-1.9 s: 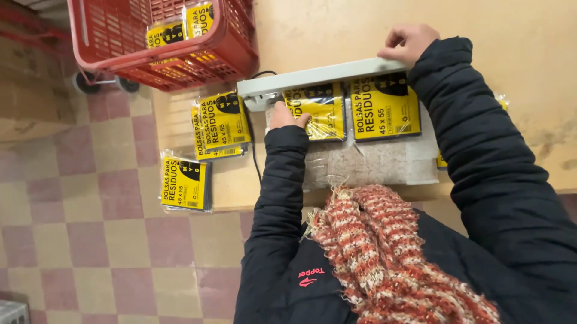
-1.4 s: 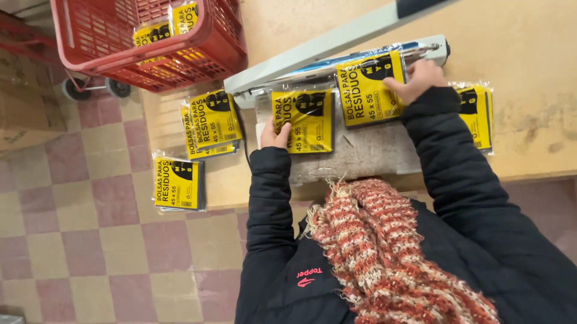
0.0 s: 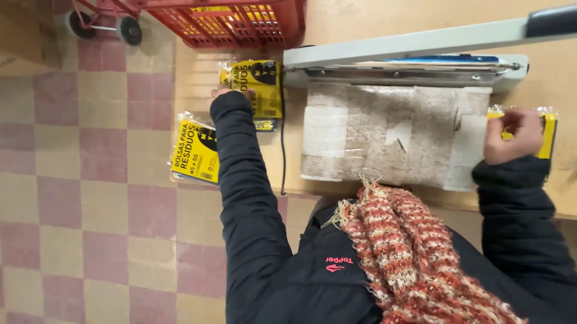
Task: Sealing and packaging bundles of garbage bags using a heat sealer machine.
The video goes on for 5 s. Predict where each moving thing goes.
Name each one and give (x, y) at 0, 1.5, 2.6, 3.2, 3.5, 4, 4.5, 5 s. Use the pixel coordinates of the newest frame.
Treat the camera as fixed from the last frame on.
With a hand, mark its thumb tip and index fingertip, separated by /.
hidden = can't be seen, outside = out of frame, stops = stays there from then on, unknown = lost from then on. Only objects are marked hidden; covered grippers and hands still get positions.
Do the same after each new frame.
grey heat sealer lever with black handle: (433, 38) (433, 38) (433, 38) (433, 38) (433, 38) (433, 38) (511, 52) (424, 59)
yellow garbage bag pack: (252, 88) (324, 134) (356, 133) (371, 107) stops
yellow garbage bag pack: hidden hidden (414, 134) (435, 118) (436, 117) (438, 113) (433, 118) (433, 118)
left hand: (254, 90)/(219, 87) (307, 141)/(304, 125) (322, 97)/(318, 94) (334, 82)/(324, 80) (335, 82)/(324, 79) (335, 82)/(326, 82) (317, 102)/(307, 107) (258, 107)/(236, 110)
right hand: (500, 122)/(506, 121) (365, 109)/(352, 96) (465, 108)/(465, 108) (484, 86)/(497, 84) (485, 84)/(496, 83) (489, 83)/(503, 82) (435, 58)/(450, 53) (422, 69)/(435, 62)

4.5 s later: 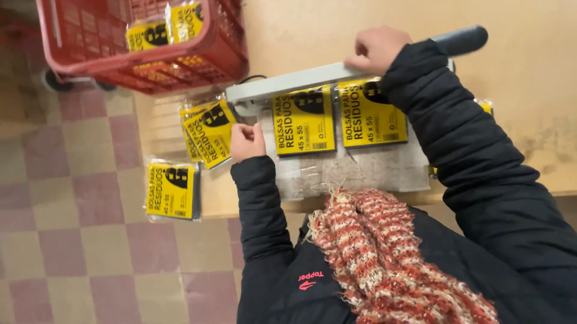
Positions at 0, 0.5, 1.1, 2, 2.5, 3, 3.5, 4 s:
grey heat sealer lever with black handle: (356, 69) (333, 74) (334, 82) (329, 81) (334, 53) stops
yellow garbage bag pack: (304, 119) (304, 119) (304, 119) (304, 119) (304, 119) (304, 119) (304, 119) (317, 108)
yellow garbage bag pack: (372, 112) (372, 112) (372, 112) (372, 112) (372, 112) (367, 71) (366, 64) (413, 131)
yellow garbage bag pack: (213, 131) (216, 127) (219, 135) (211, 135) (301, 155) (299, 159) (300, 158) (282, 145)
left hand: (257, 125)/(249, 131) (212, 139)/(192, 146) (202, 138)/(188, 136) (196, 137)/(183, 128) (279, 149)/(282, 137) (284, 146)/(292, 125) (282, 145)/(291, 127) (263, 135)/(273, 124)
right hand: (348, 58)/(362, 50) (343, 69)/(356, 59) (346, 73)/(357, 64) (348, 67)/(361, 62) (370, 91)/(375, 89) (377, 76)/(396, 65) (395, 67)/(404, 59) (343, 116)/(354, 101)

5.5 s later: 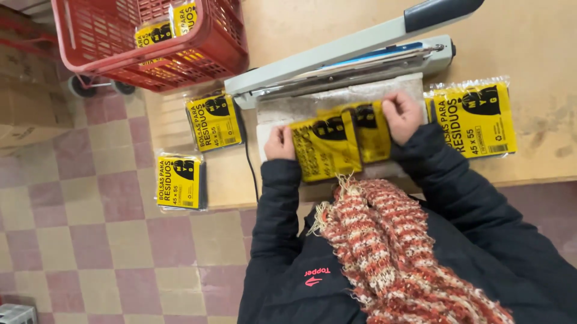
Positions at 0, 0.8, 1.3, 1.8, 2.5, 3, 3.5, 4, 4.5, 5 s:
grey heat sealer lever with black handle: (352, 43) (352, 43) (352, 43) (370, 40) (346, 73) (352, 77) (355, 76) (360, 76) (368, 68) (321, 26)
yellow garbage bag pack: (325, 146) (308, 114) (311, 113) (316, 110) (309, 119) (315, 122) (320, 122) (325, 120) (323, 120) (318, 129)
yellow garbage bag pack: (370, 131) (377, 99) (378, 98) (381, 97) (381, 97) (381, 97) (381, 97) (381, 97) (381, 97) (375, 107)
left hand: (289, 126)/(288, 127) (277, 101)/(267, 107) (281, 105)/(274, 104) (328, 116)/(323, 93) (301, 137)/(289, 150) (297, 121)/(279, 123) (302, 122)/(284, 124) (306, 119)/(289, 123) (296, 120)/(289, 127) (297, 129)/(286, 127)
right hand: (384, 101)/(383, 103) (411, 62)/(414, 62) (413, 62)/(417, 58) (379, 41)/(393, 34) (349, 73)/(364, 63) (357, 74)/(372, 65) (359, 74)/(373, 66) (364, 73)/(377, 66) (378, 53)/(381, 50) (387, 106)/(404, 100)

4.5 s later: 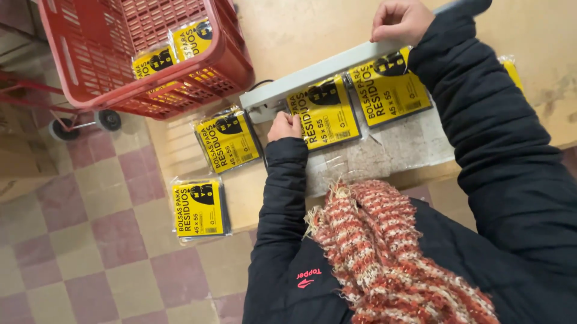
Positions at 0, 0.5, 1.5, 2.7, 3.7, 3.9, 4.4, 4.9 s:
grey heat sealer lever with black handle: (365, 53) (323, 15) stops
yellow garbage bag pack: (389, 87) (377, 93) hidden hidden hidden hidden hidden hidden
thick stack of yellow garbage bag packs: hidden hidden (443, 66) (515, 33) outside outside outside outside
left hand: (297, 116)/(291, 124) (300, 125)/(288, 123) (391, 72)/(390, 71) (495, 58)/(465, 47) outside outside outside outside
right hand: (374, 36)/(377, 32) (390, 89)/(407, 80) (476, 57)/(485, 28) (535, 47)/(524, 22) outside outside outside outside

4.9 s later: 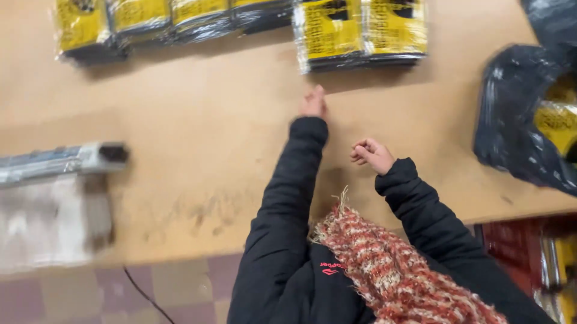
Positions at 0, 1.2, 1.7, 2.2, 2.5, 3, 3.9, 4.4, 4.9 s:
small stack of yellow garbage bag packs: outside outside outside (38, 296) (42, 277) stops
yellow garbage bag pack: hidden hidden hidden hidden (72, 267) (26, 289) (135, 225) stops
yellow garbage bag pack: hidden hidden hidden hidden (64, 271) (72, 276) (173, 219) stops
left hand: (317, 89)/(317, 94) (32, 320)/outside (5, 306)/outside (48, 296)/(45, 292) (43, 283)/(38, 278) outside (96, 208)/(87, 209) (96, 213)/(88, 218) (93, 212)/(85, 219)
right hand: (357, 149)/(354, 147) outside/(56, 322) (51, 295)/(61, 284) (83, 270)/(87, 264) (67, 264)/(72, 258) (95, 264)/(89, 262) (192, 189)/(199, 182) (193, 194)/(202, 185) (194, 199)/(197, 198)

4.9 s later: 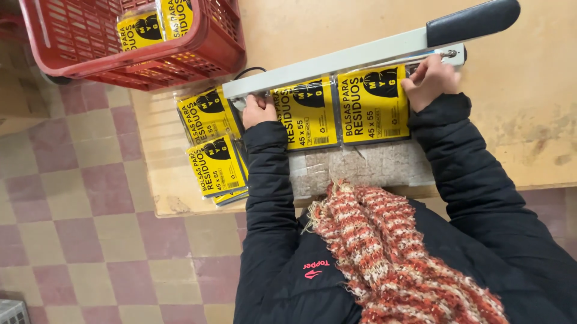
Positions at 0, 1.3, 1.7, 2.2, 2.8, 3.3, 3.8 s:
grey heat sealer lever with black handle: (370, 52) (348, 60) (351, 62) (347, 66) (341, 71) (341, 70) (347, 52)
small stack of yellow garbage bag packs: (217, 167) (217, 167) (204, 168) (192, 168) stops
yellow garbage bag pack: (373, 104) (366, 108) (366, 108) (366, 108) (366, 108) (366, 108) (359, 102)
left hand: (268, 96)/(261, 104) (269, 148)/(261, 162) (206, 166)/(181, 169) (293, 129)/(278, 118) (282, 126)/(268, 118) (284, 121)/(260, 108) (278, 124)/(265, 117)
right hand: (407, 77)/(422, 73) (345, 62)/(366, 50) (349, 62)/(366, 49) (346, 64)/(365, 53) (344, 68)/(362, 55) (344, 64)/(362, 54) (370, 95)/(382, 85)

